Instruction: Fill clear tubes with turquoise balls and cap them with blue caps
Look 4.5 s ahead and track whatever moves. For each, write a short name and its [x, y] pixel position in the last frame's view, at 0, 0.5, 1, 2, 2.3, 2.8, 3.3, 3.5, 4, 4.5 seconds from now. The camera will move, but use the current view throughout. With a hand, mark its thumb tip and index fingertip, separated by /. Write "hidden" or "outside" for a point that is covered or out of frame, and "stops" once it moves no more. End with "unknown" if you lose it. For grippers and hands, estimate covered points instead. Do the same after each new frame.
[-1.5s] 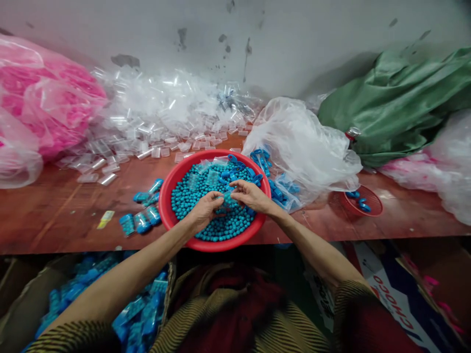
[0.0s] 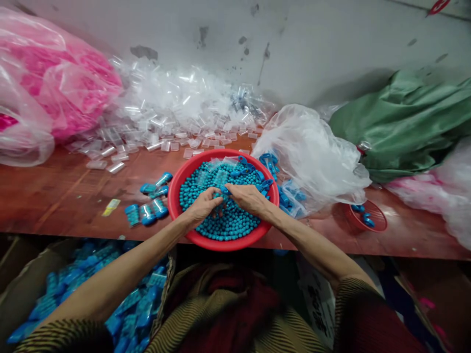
clear tube with turquoise balls: [219, 203] [221, 202] [225, 207] [224, 204] [223, 207] [222, 209] stops
blue cap: [225, 190] [227, 194] [228, 200] [225, 196] [222, 199] stops
left hand: [228, 198]/[222, 195] [229, 202]/[225, 195] [230, 208]/[232, 191] [231, 201]/[227, 187] [231, 204]/[229, 191] [234, 201]/[228, 197] [230, 203]/[227, 197] [230, 203]/[230, 195] [228, 202]/[224, 193] [229, 202]/[226, 197]
right hand: [231, 196]/[226, 192] [230, 194]/[232, 205] [235, 207]/[241, 213] [218, 217]/[221, 185] [214, 225]/[220, 187] [216, 223]/[218, 191] [228, 198]/[221, 191] [229, 199]/[225, 188] [214, 226]/[219, 193] [216, 223]/[220, 195]

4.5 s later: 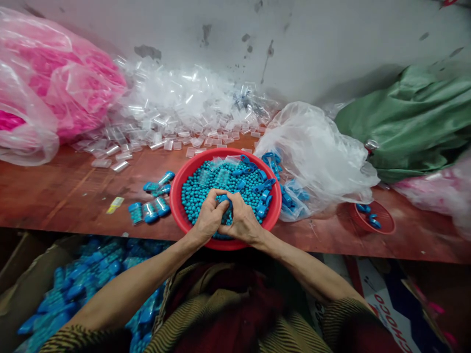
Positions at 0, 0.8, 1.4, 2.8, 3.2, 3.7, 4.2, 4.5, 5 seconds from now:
clear tube with turquoise balls: [225, 211] [160, 163] stops
blue cap: [222, 199] [163, 168] stops
clear tube with turquoise balls: hidden hidden [207, 176] [234, 195] [227, 195] [228, 199] [229, 199] [228, 202] [225, 202]
blue cap: hidden hidden hidden [244, 181] [232, 188] [233, 196] [230, 192] [229, 196] [226, 195]
left hand: [231, 201]/[228, 196] [184, 176]/[185, 171] [209, 182]/[206, 176] [238, 197]/[236, 192] [234, 193]/[228, 189] [231, 196]/[224, 195] [235, 199]/[230, 186] [234, 200]/[232, 189] [231, 199]/[226, 191]
right hand: [217, 222]/[221, 194] [226, 187]/[222, 181] [254, 184]/[248, 180] [243, 183]/[244, 183] [235, 193]/[230, 187] [239, 198]/[234, 198] [235, 194]/[233, 198] [235, 199]/[232, 203] [239, 195]/[233, 186]

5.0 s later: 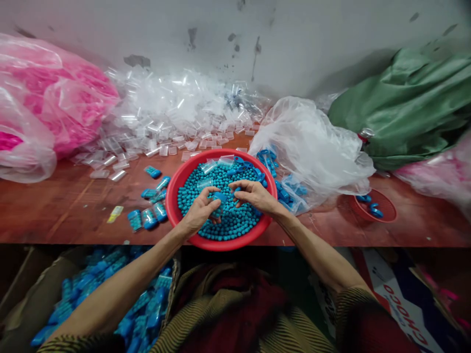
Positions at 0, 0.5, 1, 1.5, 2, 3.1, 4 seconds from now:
clear tube with turquoise balls: [219, 204] [220, 202] [222, 210] [179, 197] [148, 196] hidden hidden
blue cap: [219, 197] [219, 194] [219, 200] [179, 186] [147, 191] hidden hidden
clear tube with turquoise balls: hidden hidden hidden [204, 183] [204, 183] [220, 199] [225, 202]
left hand: [224, 200]/[221, 192] [228, 199]/[224, 185] [228, 201]/[225, 197] [185, 191]/[181, 182] [152, 192]/[146, 184] [224, 198]/[225, 190] [229, 207]/[227, 203]
right hand: [233, 196]/[226, 188] [215, 221]/[217, 184] [213, 223]/[216, 188] [231, 200]/[229, 180] [234, 195]/[229, 188] [247, 186]/[247, 188] [242, 183]/[240, 176]

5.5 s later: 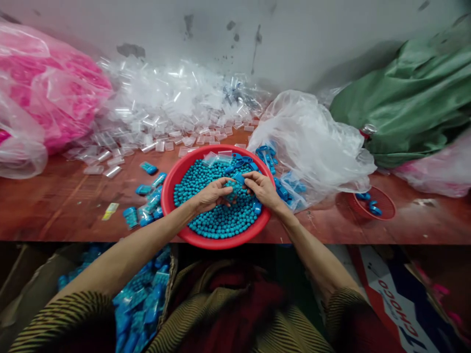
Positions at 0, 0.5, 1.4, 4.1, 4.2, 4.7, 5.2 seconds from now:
clear tube with turquoise balls: [231, 190] [223, 197] [224, 199] [142, 205] [142, 205] [142, 205] hidden
blue cap: [239, 178] [237, 184] [225, 191] hidden hidden hidden hidden
left hand: [236, 189]/[235, 184] [233, 198]/[231, 188] [230, 196]/[228, 184] [177, 198]/[181, 187] [173, 198]/[177, 186] [176, 194]/[181, 184] [169, 193]/[172, 187]
right hand: [245, 181]/[239, 179] [241, 186]/[235, 187] [232, 192]/[229, 196] [224, 206]/[219, 197] [223, 205]/[218, 197] [226, 207]/[221, 200] [228, 206]/[224, 200]

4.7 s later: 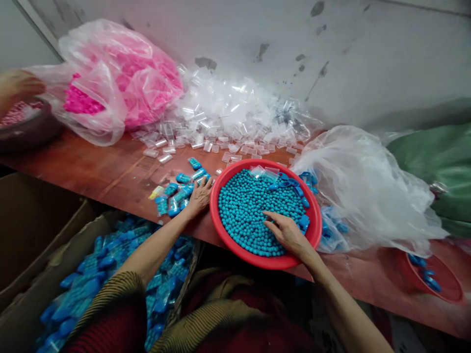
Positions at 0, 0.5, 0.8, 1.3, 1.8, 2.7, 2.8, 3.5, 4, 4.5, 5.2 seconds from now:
clear tube with turquoise balls: hidden hidden hidden hidden [223, 153] [256, 199] [257, 210] [262, 220] [278, 212] [270, 221] [258, 218]
clear tube: hidden hidden hidden hidden hidden hidden [248, 214] [251, 204] [253, 197] stops
left hand: [214, 194]/[219, 186] [208, 191]/[211, 186] [213, 183]/[216, 180] [225, 177]/[227, 173] [235, 163]/[232, 152] [265, 196]/[258, 189] [267, 210]/[260, 202] [264, 230]/[262, 222] [284, 211]/[280, 205] [281, 217]/[273, 215] [268, 212]/[262, 211]
right hand: [265, 222]/[260, 213] [267, 222]/[262, 214] [267, 223]/[262, 215] [266, 220]/[261, 211] [299, 222]/[294, 207] [269, 204]/[266, 191] [271, 205]/[266, 196] [283, 208]/[276, 201] [302, 204]/[294, 200] [276, 224]/[270, 217] [279, 192]/[278, 186]

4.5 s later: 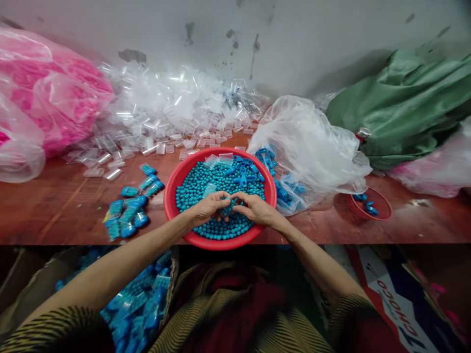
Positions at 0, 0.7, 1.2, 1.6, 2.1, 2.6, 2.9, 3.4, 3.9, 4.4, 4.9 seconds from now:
clear tube with turquoise balls: [227, 207] [216, 208] [212, 207] [209, 209] [206, 204] [198, 205] [213, 204] [218, 202] [219, 200] [221, 206] [220, 205]
blue cap: hidden hidden [221, 204] [221, 204] [221, 204] [221, 207] [217, 203] [219, 190] [222, 190] [218, 198] [214, 196]
left hand: [234, 200]/[230, 201] [223, 199]/[219, 199] [218, 199]/[218, 197] [214, 203]/[214, 199] [212, 197]/[211, 194] [201, 196]/[202, 193] [217, 201]/[218, 195] [226, 202]/[223, 196] [224, 199]/[221, 195] [227, 207]/[228, 192] [227, 200]/[225, 192]
right hand: [234, 208]/[228, 203] [236, 176]/[234, 171] [245, 189]/[245, 190] [227, 203]/[228, 203] [234, 188]/[230, 189] [233, 209]/[233, 202] [225, 207]/[224, 201] [229, 196]/[222, 182] [231, 197]/[227, 191] [230, 204]/[231, 210] [234, 194]/[230, 189]

